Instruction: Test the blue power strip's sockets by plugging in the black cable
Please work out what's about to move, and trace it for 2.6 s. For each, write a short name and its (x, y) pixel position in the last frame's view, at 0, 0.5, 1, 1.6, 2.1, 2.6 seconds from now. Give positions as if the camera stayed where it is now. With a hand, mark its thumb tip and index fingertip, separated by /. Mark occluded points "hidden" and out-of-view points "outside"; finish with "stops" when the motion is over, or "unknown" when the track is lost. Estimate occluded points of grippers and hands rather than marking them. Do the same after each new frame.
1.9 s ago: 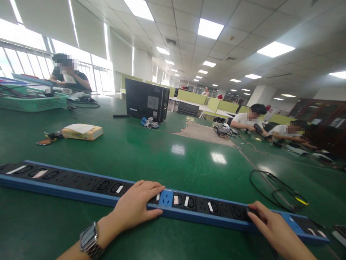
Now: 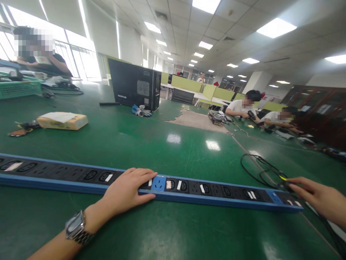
black power cable with plug: (285, 185) (280, 196) (278, 197) (280, 199) (260, 184) (228, 162)
right hand: (291, 189)/(288, 186) (283, 197)/(277, 193) (278, 196)/(277, 197) (279, 199)/(276, 196) unknown

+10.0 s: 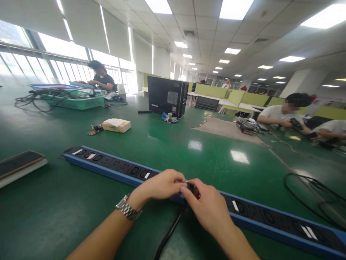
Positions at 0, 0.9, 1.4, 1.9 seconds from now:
black power cable with plug: (191, 188) (230, 179) (232, 198) (233, 199)
left hand: (185, 183)/(184, 188) (181, 182)/(186, 178) stops
right hand: (188, 188)/(188, 187) (232, 177)/(232, 178) (234, 193)/(233, 197) (229, 196)/(228, 199)

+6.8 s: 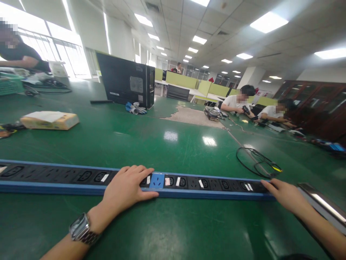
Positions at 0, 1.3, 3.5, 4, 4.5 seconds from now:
black power cable with plug: (266, 187) (274, 187) (264, 185) (239, 183) (238, 183)
right hand: (264, 180)/(269, 187) (271, 185)/(273, 189) (260, 181)/(266, 190) (236, 176)/(238, 185) (233, 177)/(238, 186)

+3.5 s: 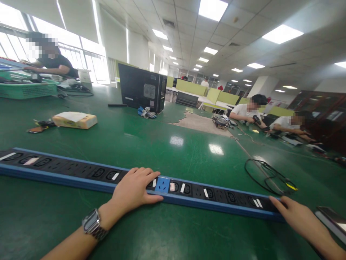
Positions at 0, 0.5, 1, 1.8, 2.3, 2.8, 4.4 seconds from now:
black power cable with plug: (276, 202) (247, 197) (246, 196) (244, 197) (236, 188) (204, 188) (195, 174)
right hand: (271, 197)/(278, 208) (244, 188)/(246, 199) (240, 189)/(246, 200) (241, 192)/(245, 201) (238, 183)/(238, 189) (202, 180)/(202, 189) (194, 166)/(189, 168)

